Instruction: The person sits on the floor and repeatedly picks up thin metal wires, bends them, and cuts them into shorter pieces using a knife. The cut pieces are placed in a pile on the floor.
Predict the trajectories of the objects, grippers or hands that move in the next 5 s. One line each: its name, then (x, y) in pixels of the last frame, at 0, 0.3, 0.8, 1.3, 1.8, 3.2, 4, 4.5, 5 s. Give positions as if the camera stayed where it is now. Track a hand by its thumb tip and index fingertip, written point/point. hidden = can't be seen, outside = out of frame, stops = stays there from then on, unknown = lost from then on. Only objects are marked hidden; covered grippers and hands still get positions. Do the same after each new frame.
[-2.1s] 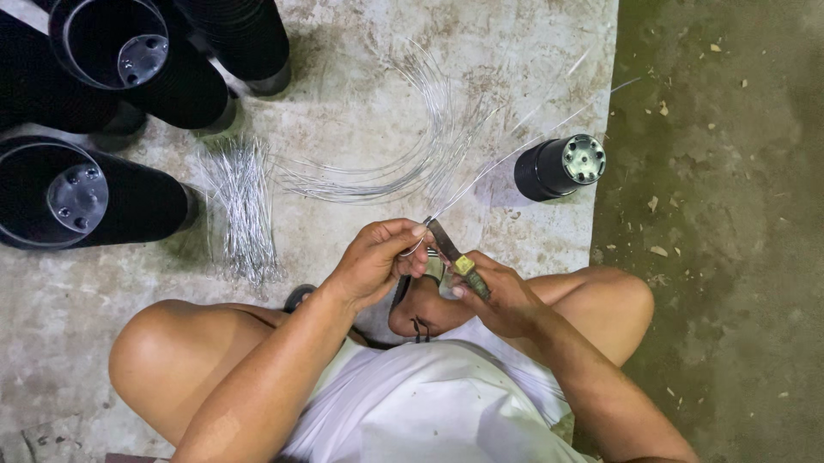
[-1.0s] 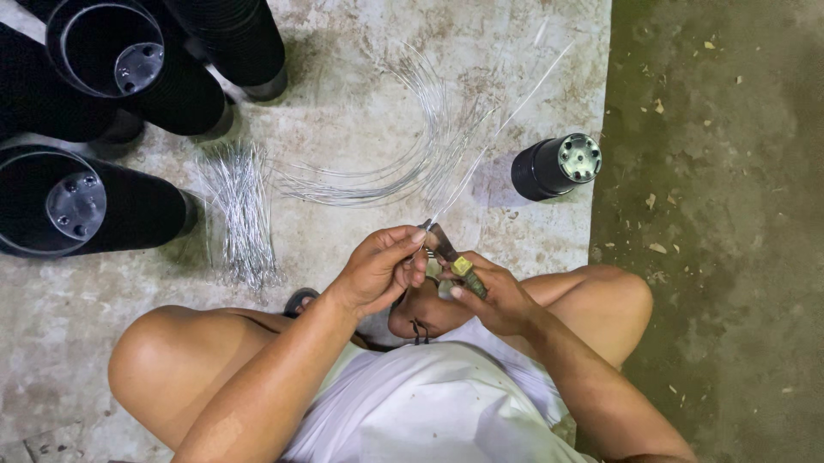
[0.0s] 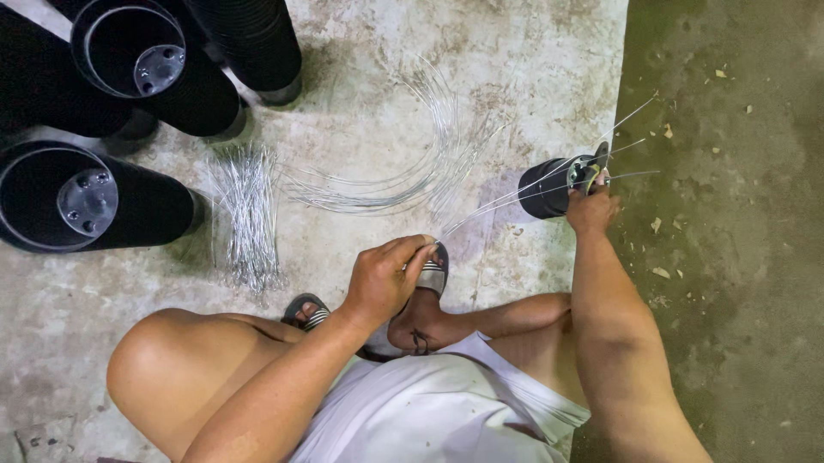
pliers with yellow-green and pink handles: (596, 172) (596, 191) stops
twisted bunch of thin wires: (515, 195) (519, 196) (541, 216) (510, 211) hidden hidden hidden hidden hidden
long thin metal wire: hidden hidden hidden hidden hidden hidden (454, 156) (523, 185) (454, 265)
left hand: (429, 249)/(428, 239) (430, 252)/(434, 245) (440, 263)/(446, 265) (441, 262)/(443, 260) (437, 266)/(422, 219) (404, 275)/(408, 256) (414, 276)/(414, 269) (414, 225)/(399, 224) (356, 197)/(352, 182)
right hand: (571, 190)/(601, 182) (502, 218)/(493, 197) (463, 247)/(452, 245) (488, 223)/(472, 223) (421, 197)/(419, 201) (423, 184)/(427, 198) (442, 153)/(448, 149) (515, 196)/(514, 189) (554, 255)/(568, 234)

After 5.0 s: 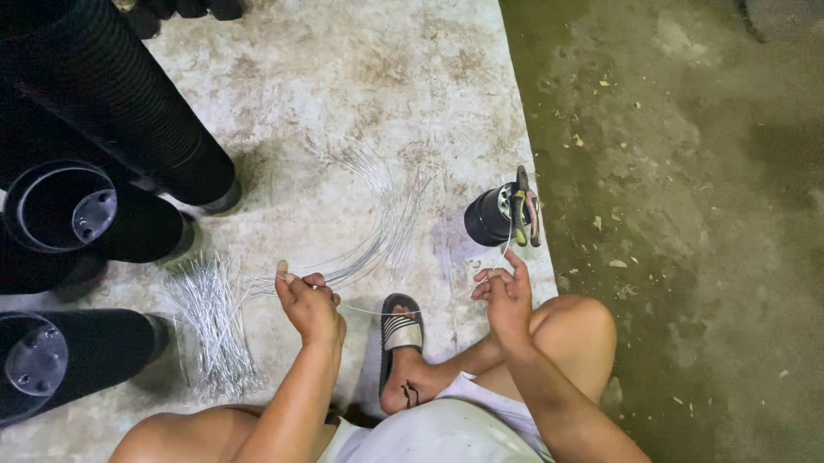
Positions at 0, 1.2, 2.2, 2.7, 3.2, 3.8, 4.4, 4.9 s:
long thin metal wire: (406, 314) (351, 375) (393, 296) (396, 291) (387, 291) (338, 309) (340, 314) (331, 318)
left hand: (295, 279)/(290, 266) (329, 273)/(340, 262) (394, 304)/(403, 311) (392, 299)/(401, 303) (382, 293)/(394, 295) (324, 277)/(341, 275) (311, 270)/(325, 270) (260, 264)/(277, 263)
right hand: (492, 276)/(498, 252) (376, 367)/(360, 361) (400, 287)/(396, 299) (394, 291)/(395, 271) (395, 287)/(395, 257) (349, 323)/(345, 316) (357, 321)/(358, 327) (389, 338)/(391, 345)

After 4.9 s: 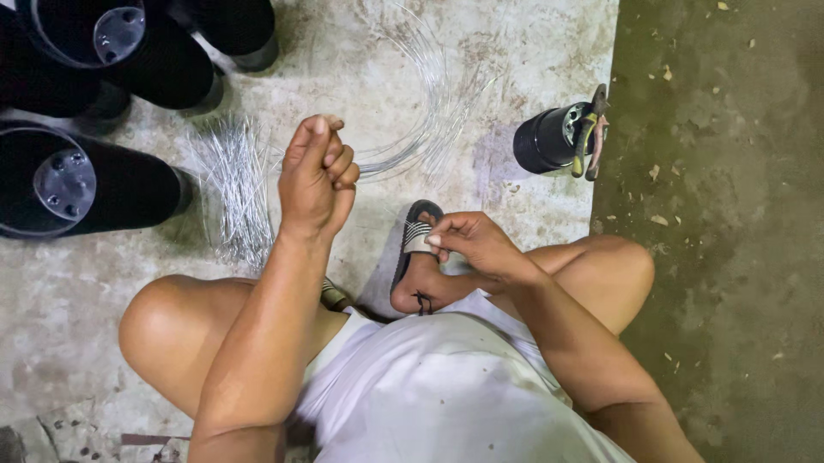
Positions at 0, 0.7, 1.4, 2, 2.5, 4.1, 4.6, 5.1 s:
long thin metal wire: (380, 203) (452, 272) (439, 223) (450, 214) (431, 214) (420, 188) (436, 228) (410, 229)
left hand: (319, 124)/(336, 128) (284, 285)/(289, 293) (325, 192)/(339, 208) (450, 219)/(450, 204) (445, 216)/(445, 216) (425, 236)/(420, 243) unknown
right hand: (432, 241)/(432, 247) (526, 282)/(532, 276) (514, 242)/(515, 243) (462, 218)/(462, 216) (451, 222)/(448, 224) (451, 250)/(452, 245) (441, 252)/(445, 245) (429, 249)/(421, 257)

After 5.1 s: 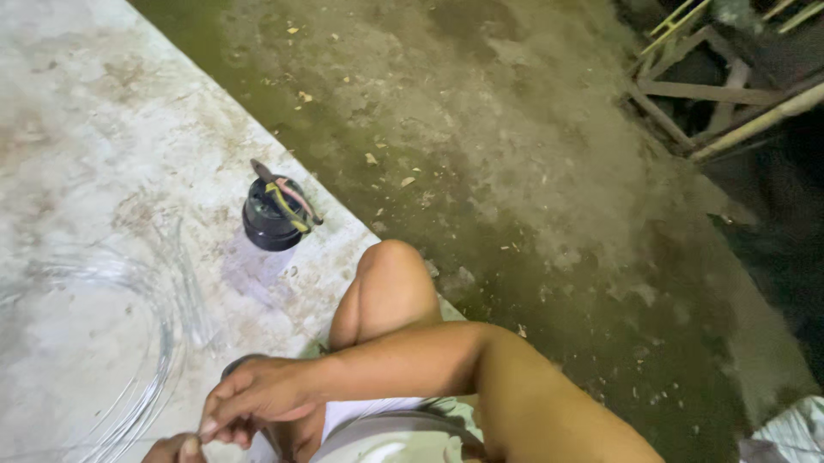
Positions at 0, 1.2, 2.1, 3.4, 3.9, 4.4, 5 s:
long thin metal wire: (174, 437) (149, 411) (198, 404) (257, 339) (271, 300) (190, 369) (126, 397)
left hand: (199, 438)/(204, 442) (204, 425)/(200, 429) (219, 409)/(228, 424) (223, 417)/(223, 396) (253, 408)/(248, 393) (188, 411)/(196, 397) (142, 421)/(162, 400)
right hand: (213, 427)/(215, 439) (236, 396)/(223, 397) (226, 407)/(220, 402) (268, 279)/(304, 286) (265, 213)/(299, 227) (218, 192)/(225, 200) (222, 297)/(235, 296)

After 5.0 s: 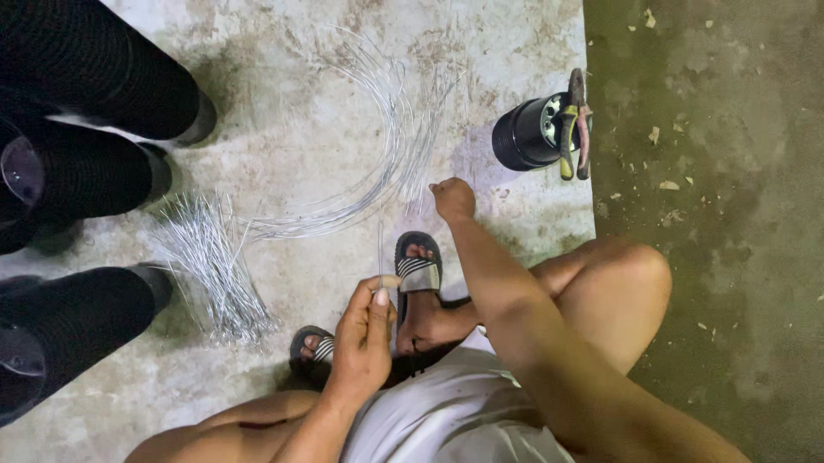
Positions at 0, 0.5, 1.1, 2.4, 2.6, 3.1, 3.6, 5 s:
long thin metal wire: (381, 264) (372, 263) (366, 260) (381, 261) (376, 264) (375, 280) (370, 275) (384, 267)
short thin metal wire: hidden (445, 189) (462, 223) (399, 225) (386, 243) (380, 271) (373, 267) (386, 264)
left hand: (384, 296)/(399, 286) (376, 299)/(393, 295) (369, 288)/(388, 280) (379, 285)/(400, 287) (375, 286)/(397, 287) (375, 284)/(397, 291) (369, 279)/(389, 283) (379, 295)/(402, 301)
right hand: (431, 186)/(438, 192) (444, 191)/(448, 196) (467, 235)/(457, 222) (405, 260)/(401, 260) (391, 267)/(390, 268) (386, 274)/(384, 275) (376, 263)/(376, 265) (393, 269)/(386, 270)

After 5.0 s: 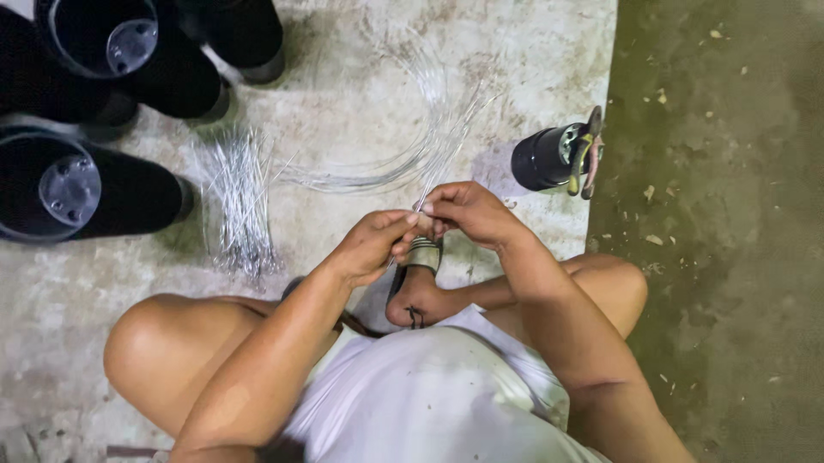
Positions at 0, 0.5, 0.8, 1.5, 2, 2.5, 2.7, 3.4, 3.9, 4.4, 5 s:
long thin metal wire: (424, 199) (470, 172) (483, 173) (422, 200) (415, 203) (363, 231) (365, 230) (373, 232) (381, 232) (383, 223) (379, 229)
short thin metal wire: (426, 197) (470, 172) (483, 173) (422, 200) (415, 203) (363, 234) (365, 233) (373, 232) (381, 232) (383, 223) (379, 229)
left hand: (416, 218)/(432, 230) (416, 233)/(428, 248) (415, 236)/(426, 252) (424, 206)/(422, 201) (413, 219)/(414, 206) (416, 219)/(422, 200) (420, 216)/(424, 203) (424, 215)/(427, 213) (422, 217)/(425, 212) (419, 208)/(424, 207) (429, 227)/(433, 221)
right hand: (430, 204)/(422, 207) (537, 117)/(512, 109) (538, 134)/(524, 133) (432, 190)/(425, 190) (430, 196)/(424, 198) (442, 200)/(432, 204) (461, 204)/(448, 199) (452, 208)/(450, 206) (448, 209)/(449, 209) (440, 219)/(440, 210) (446, 217)/(443, 211)

